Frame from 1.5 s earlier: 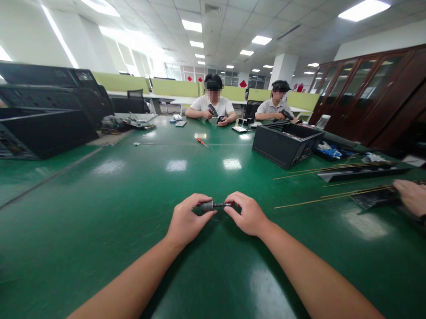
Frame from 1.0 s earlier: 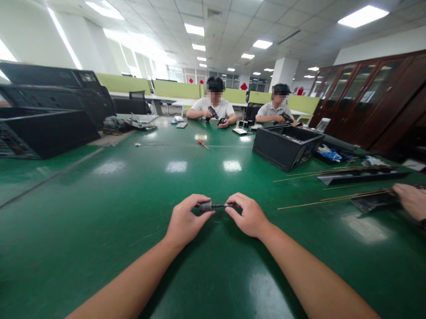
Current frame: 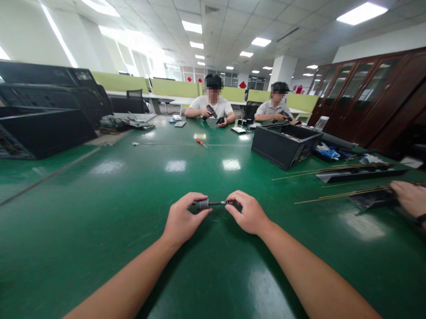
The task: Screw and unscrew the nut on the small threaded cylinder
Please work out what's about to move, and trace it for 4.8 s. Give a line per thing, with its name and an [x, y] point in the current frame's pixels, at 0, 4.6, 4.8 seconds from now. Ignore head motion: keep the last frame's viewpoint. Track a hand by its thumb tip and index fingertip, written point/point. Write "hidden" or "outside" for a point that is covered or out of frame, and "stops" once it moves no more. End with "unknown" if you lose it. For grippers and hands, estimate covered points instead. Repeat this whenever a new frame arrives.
right hand: [228, 207]/[226, 205] [214, 225]/[207, 212] [222, 208]/[218, 199]

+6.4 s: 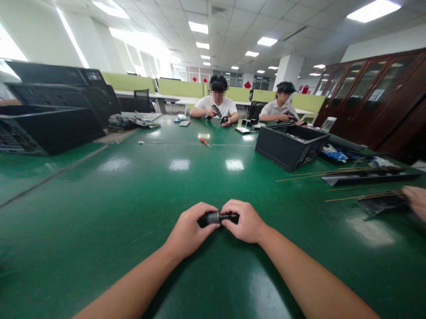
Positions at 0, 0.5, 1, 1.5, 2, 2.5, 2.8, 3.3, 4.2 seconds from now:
right hand: [225, 223]/[220, 219] [223, 224]/[219, 215] [223, 222]/[221, 220] [223, 221]/[221, 220] [223, 220]/[221, 219] [224, 219]/[222, 217] [224, 219]/[222, 217] [225, 218]/[223, 216] [229, 215]/[226, 214]

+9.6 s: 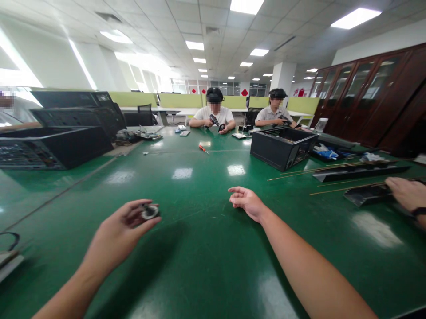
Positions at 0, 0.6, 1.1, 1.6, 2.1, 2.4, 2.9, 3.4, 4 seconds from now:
small grey metal cylinder: [150, 211] [208, 213] stops
left hand: [158, 215]/[151, 204] [211, 217]/[213, 206] stops
right hand: [231, 201]/[229, 192] [220, 220]/[215, 207] [220, 213]/[217, 209] [217, 218]/[213, 208] [217, 215]/[214, 212] stops

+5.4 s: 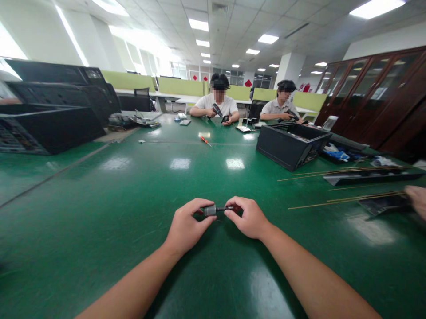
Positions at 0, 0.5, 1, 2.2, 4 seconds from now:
small grey metal cylinder: [210, 210] [210, 210] [209, 210] [208, 208] outside
left hand: [214, 215]/[213, 206] [213, 215]/[213, 205] [213, 215]/[213, 204] [212, 213]/[211, 203] [180, 243]/[185, 222]

